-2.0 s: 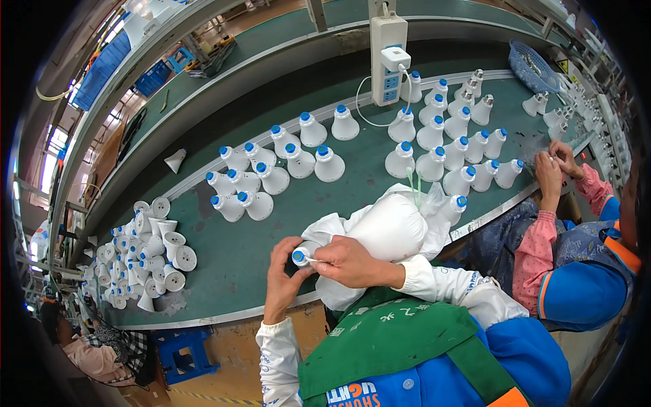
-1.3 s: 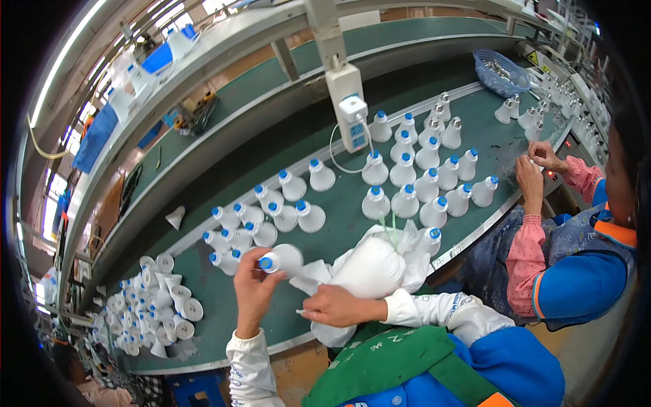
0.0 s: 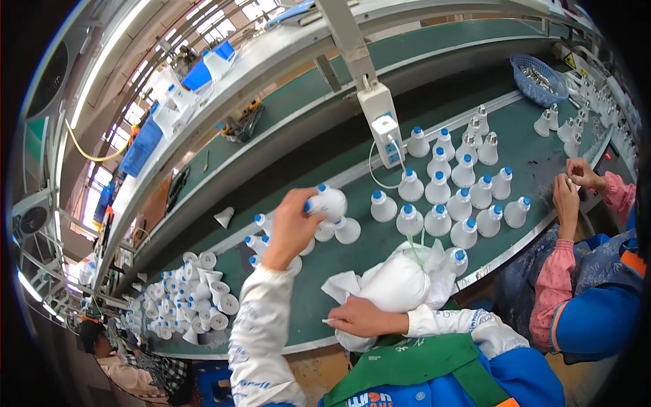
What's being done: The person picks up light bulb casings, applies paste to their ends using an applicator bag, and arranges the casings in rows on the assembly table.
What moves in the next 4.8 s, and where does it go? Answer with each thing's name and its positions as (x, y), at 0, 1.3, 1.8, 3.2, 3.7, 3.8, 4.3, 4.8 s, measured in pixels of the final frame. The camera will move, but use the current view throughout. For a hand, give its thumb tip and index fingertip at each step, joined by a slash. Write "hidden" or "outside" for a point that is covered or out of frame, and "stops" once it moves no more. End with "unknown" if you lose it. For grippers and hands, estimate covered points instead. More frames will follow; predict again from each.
white bulb casing with blue tip: (325, 205) (326, 310) stops
left hand: (322, 218)/(316, 196) (334, 319)/(323, 303) stops

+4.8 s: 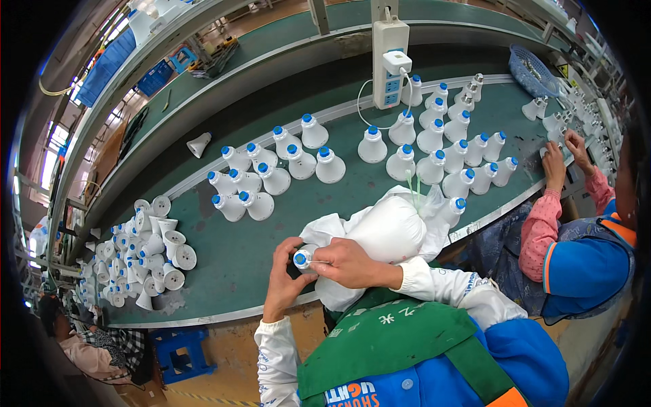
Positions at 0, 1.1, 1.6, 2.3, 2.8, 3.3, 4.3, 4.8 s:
white paste applicator bag: (387, 231) (381, 231) (390, 242) (373, 238) (389, 229) (393, 222) (393, 225) (390, 228)
white bulb casing with blue tip: (304, 258) (386, 162) (489, 118) (483, 123) stops
white bulb casing with blue tip: (198, 144) (198, 144) (198, 144) (198, 144) (198, 144) (217, 139) (178, 214) (178, 214)
left hand: (314, 274)/(303, 248) (381, 177)/(380, 146) (487, 122)/(490, 106) (501, 280)/(503, 268) (204, 190)/(198, 176) (224, 151)/(213, 139) (211, 207)/(193, 199) (330, 179)/(315, 156)
right hand: (316, 269)/(321, 268) (307, 282)/(318, 278) (326, 263)/(334, 259) (311, 288)/(322, 285) (325, 280)/(334, 278) (328, 253)/(331, 261) (323, 264)/(320, 255) (333, 261)/(337, 262)

